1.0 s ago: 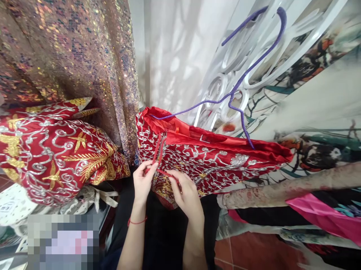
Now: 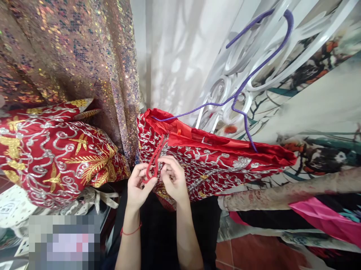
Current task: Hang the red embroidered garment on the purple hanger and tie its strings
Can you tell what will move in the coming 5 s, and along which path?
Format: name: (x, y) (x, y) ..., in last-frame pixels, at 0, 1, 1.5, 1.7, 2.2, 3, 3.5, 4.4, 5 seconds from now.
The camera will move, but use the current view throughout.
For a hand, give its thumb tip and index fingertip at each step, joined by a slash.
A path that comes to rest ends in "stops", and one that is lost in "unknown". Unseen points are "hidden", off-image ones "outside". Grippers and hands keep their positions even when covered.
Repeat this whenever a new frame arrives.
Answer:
red skirt with silver embroidery and strings: (206, 164) (198, 164) (206, 163) (205, 162) (208, 164) (196, 167) (195, 171) (191, 162) (194, 161)
left hand: (156, 177)/(150, 168) (155, 136)/(156, 135) (170, 127)/(168, 125) (168, 128)/(170, 130) (157, 123)/(161, 125) (158, 135)/(158, 138) (175, 146)/(169, 145) (139, 113)/(141, 113) (152, 116)/(150, 110)
right hand: (163, 172)/(157, 163) (191, 156)/(186, 153) (172, 134)/(170, 130) (170, 131)/(167, 132) (183, 127)/(176, 130) (181, 147)/(172, 139) (170, 140)/(163, 138) (201, 131)/(193, 129) (253, 158)/(257, 149)

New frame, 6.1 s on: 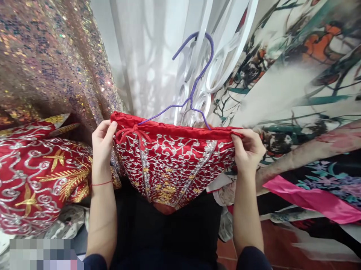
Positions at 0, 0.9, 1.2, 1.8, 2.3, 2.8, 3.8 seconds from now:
red skirt with silver embroidery and strings: (172, 159) (153, 158) (155, 159) (162, 163) (104, 232) stops
red jacket with gold embroidery: (41, 176) (41, 176) (41, 176) (41, 176) (41, 176) (10, 194) (66, 137)
left hand: (116, 122)/(117, 124) (126, 147)/(110, 125) (122, 135)/(111, 125) (122, 130)/(115, 119) (113, 167)/(117, 159) (95, 207)/(108, 203) outside
right hand: (233, 135)/(235, 130) (152, 151)/(158, 145) (153, 144)/(155, 147) (177, 138)/(175, 135) (124, 165)/(122, 153) (23, 208)/(8, 209) (115, 131)/(123, 128)

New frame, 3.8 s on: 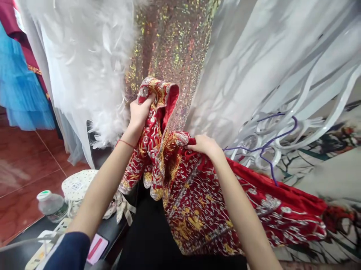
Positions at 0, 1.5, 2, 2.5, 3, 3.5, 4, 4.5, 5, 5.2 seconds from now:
red jacket with gold embroidery: (155, 139) (179, 140) (170, 132) (170, 145) (166, 150) (165, 148) (173, 149) (175, 157) (171, 161) (172, 151)
left hand: (154, 97)/(151, 102) (168, 103)/(166, 104) (173, 99)/(172, 94) (176, 117)/(169, 114) (171, 127)/(168, 125) (154, 122)/(154, 120) (163, 136)/(167, 133) (173, 162)/(165, 152) (166, 172)/(162, 176) (168, 139)/(165, 146)

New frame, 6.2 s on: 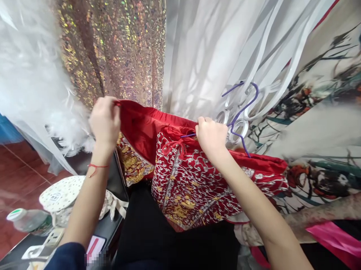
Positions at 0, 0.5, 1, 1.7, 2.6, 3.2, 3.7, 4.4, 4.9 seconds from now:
red jacket with gold embroidery: (140, 139) (131, 133) (129, 133) (172, 169) (159, 152) (165, 153) (162, 149) (162, 146) (155, 145)
left hand: (120, 108)/(123, 106) (85, 102)/(87, 94) (84, 109)/(83, 99) (193, 140)/(184, 143) (208, 129)/(197, 137) (220, 126)/(207, 132) (217, 125)/(205, 134) (174, 156)/(163, 153) (137, 121)/(140, 129)
right hand: (204, 124)/(201, 126) (202, 126)/(199, 130) (201, 126)/(198, 131) (203, 124)/(201, 130) (227, 151)/(232, 158) (216, 136)/(231, 151) (227, 156)/(232, 158) (272, 155)/(276, 154) (268, 156)/(267, 154)

